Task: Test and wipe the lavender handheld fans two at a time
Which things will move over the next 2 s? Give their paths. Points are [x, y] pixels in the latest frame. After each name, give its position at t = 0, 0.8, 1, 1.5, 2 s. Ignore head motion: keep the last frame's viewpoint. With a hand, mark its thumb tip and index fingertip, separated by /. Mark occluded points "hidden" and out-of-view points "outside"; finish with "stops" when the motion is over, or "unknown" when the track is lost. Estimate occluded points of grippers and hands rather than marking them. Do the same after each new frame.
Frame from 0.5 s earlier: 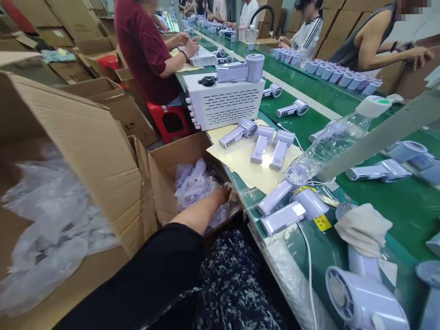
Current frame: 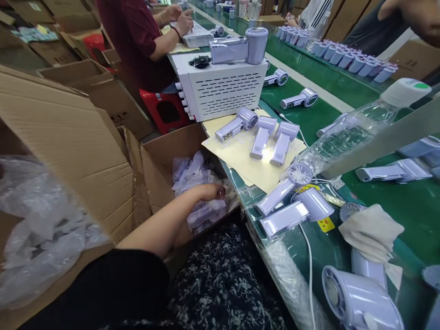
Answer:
thin white plastic bag: hidden [383, 305] [373, 287] [364, 278] [338, 262]
left hand: [230, 200]/[228, 200] [390, 280]/[413, 245] [342, 325]/[344, 310] outside [349, 325]/[343, 329]

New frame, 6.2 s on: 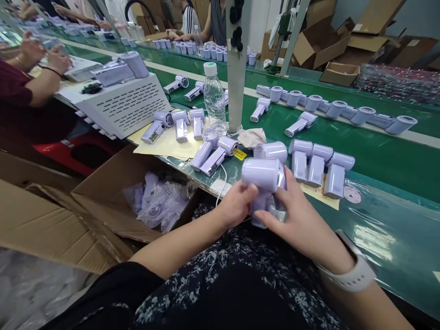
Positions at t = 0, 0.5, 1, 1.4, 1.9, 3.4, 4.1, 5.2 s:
lavender handheld fan: [262, 186] [226, 181] [239, 161] [251, 143] [245, 139] [222, 164] [255, 192] [230, 176]
lavender handheld fan: [272, 154] [245, 176] [261, 155] [276, 136] [265, 130] [239, 158] [278, 203] [250, 186]
off-white wiping cloth: [251, 138] [251, 138] [251, 138] hidden hidden [268, 140] [277, 176] [272, 172]
white charging cable: [223, 183] [212, 194] [204, 201] [253, 217] [264, 215] [268, 224] stops
left hand: [258, 188]/[269, 176] [202, 166]/[237, 185] unknown

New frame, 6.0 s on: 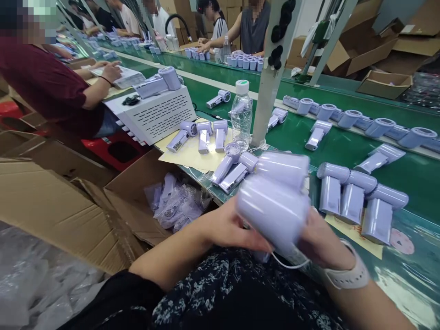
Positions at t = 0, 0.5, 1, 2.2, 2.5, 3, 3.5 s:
lavender handheld fan: [281, 206] [333, 209] [339, 212] [309, 196] [308, 202] [358, 239] [344, 231]
lavender handheld fan: [284, 174] [407, 238] [379, 234] [359, 234] [370, 234] [424, 271] [424, 277]
off-white wiping cloth: [302, 201] [309, 200] [316, 198] hidden hidden hidden hidden
right hand: [288, 210]/[292, 182] [387, 257]/[370, 239] [368, 248]/[352, 235] [359, 243]/[339, 238] [382, 243]/[349, 241] outside/[407, 251] outside/[401, 260]

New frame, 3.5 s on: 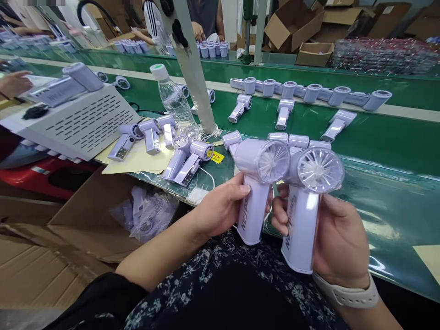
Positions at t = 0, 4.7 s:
left hand: [256, 187]/[264, 183] [235, 185]/[239, 186]
right hand: [319, 185]/[294, 195] [312, 118]/[315, 118]

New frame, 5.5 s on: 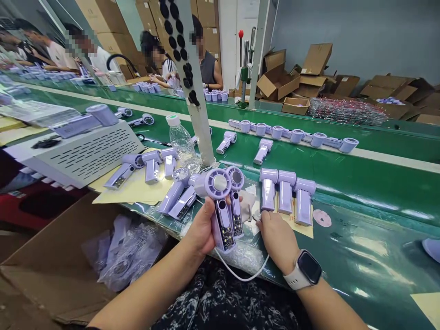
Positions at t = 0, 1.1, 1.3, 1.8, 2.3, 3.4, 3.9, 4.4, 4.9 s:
lavender handheld fan: [219, 205] [216, 207] [210, 211] [212, 224] [244, 243] [243, 215] [239, 219] [237, 210] [242, 214]
lavender handheld fan: [235, 198] [233, 195] [231, 198] [235, 203] [273, 208] [293, 221] [289, 236] [288, 228] [291, 230]
white charging cable: [244, 280] [236, 296] [240, 308] [238, 298] [246, 283] stops
left hand: [209, 200]/[229, 205] [186, 202]/[228, 212] [180, 195]/[222, 211] [176, 226]/[230, 227] [239, 237]/[240, 216] [253, 237]/[252, 220] [249, 228]/[249, 217] [248, 224]/[244, 212] [257, 229]/[243, 209]
right hand: [261, 225]/[262, 229] [236, 246]/[230, 270] [236, 260]/[229, 278] [244, 245]/[243, 276] [265, 252]/[262, 225] [287, 236]/[275, 226] [285, 245]/[273, 237] [292, 236]/[274, 231] [295, 230]/[283, 225]

